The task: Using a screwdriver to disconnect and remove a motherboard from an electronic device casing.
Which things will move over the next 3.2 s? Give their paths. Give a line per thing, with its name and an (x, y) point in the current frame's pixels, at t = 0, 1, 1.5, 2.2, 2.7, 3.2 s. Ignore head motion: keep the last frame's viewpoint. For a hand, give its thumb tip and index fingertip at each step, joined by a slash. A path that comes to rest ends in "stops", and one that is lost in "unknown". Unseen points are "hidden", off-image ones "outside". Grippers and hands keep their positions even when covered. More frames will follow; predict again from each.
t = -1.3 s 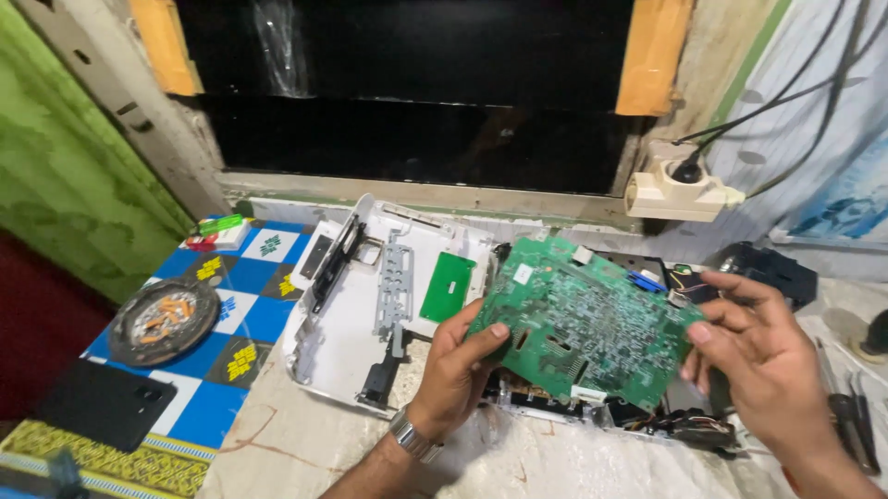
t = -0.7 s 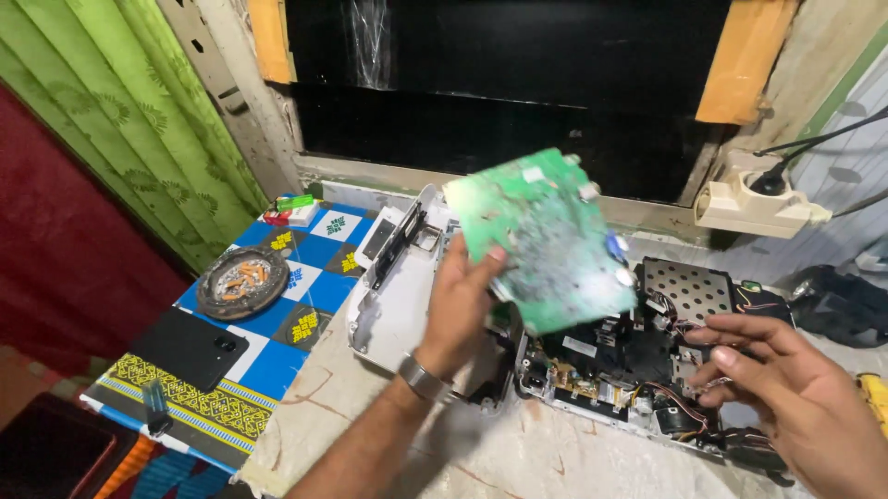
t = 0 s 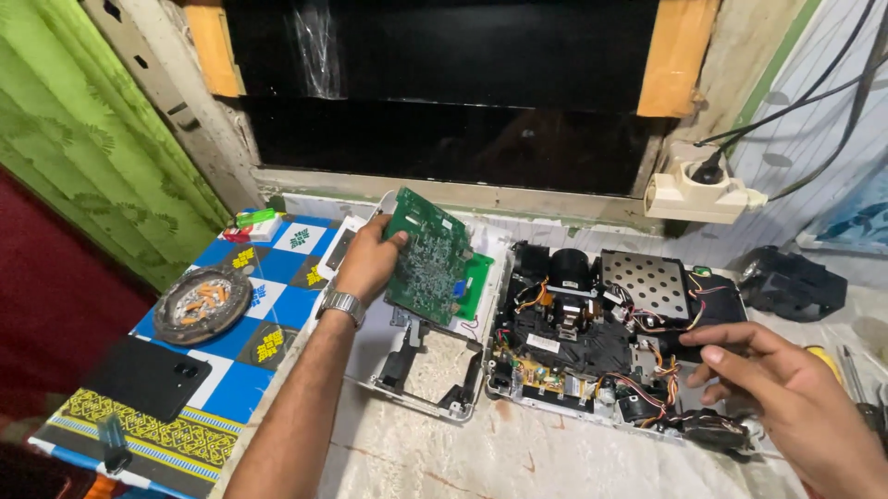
green motherboard: (427, 258) (430, 266) (438, 278) (443, 268) stops
left hand: (402, 233)/(391, 214) (412, 259)/(398, 240) (416, 262)/(400, 246) (499, 304)/(497, 283) (493, 302)/(500, 285) (496, 308)/(511, 285)
right hand: (709, 349)/(686, 342) (730, 352)/(711, 346) (766, 344)/(758, 340) (755, 354)/(759, 345) (844, 385)/outside (832, 386)/(852, 376)

